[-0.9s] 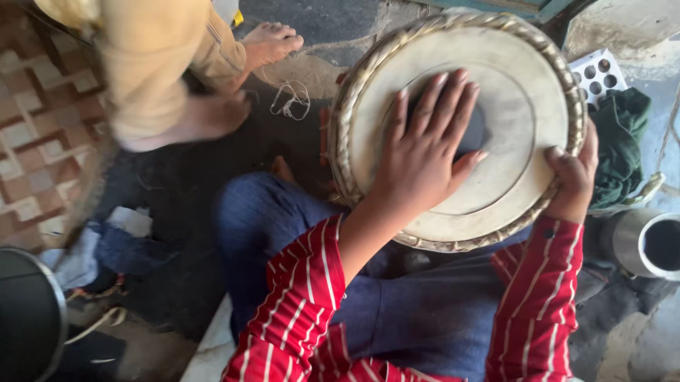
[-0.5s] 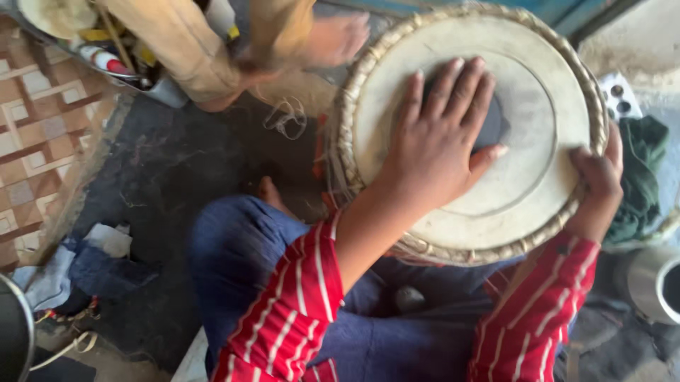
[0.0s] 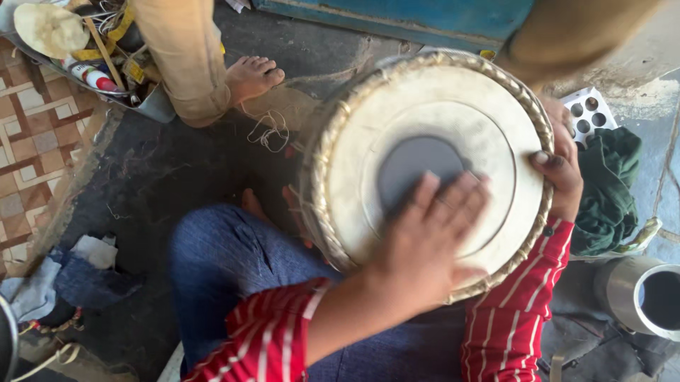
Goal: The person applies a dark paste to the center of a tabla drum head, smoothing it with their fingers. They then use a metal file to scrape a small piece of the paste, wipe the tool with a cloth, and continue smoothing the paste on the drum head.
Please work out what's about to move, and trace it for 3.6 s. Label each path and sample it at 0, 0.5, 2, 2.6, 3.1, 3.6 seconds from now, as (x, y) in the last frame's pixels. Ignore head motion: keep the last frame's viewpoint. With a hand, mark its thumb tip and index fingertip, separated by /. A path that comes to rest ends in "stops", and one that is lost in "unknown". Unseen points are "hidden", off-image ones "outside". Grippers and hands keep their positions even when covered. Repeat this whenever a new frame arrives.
tabla drum: (431, 175) (410, 159) (402, 180) (402, 182) (400, 187) (407, 182)
left hand: (479, 271)/(478, 195) (450, 211)/(436, 128) (453, 257)/(430, 167) (420, 248)/(383, 163) (423, 266)/(374, 175) (416, 259)/(430, 198)
right hand: (545, 148)/(541, 100) (524, 149)/(512, 104) (528, 169)/(510, 110) (523, 176)/(507, 118) (525, 175)/(509, 115) (526, 168)/(516, 108)

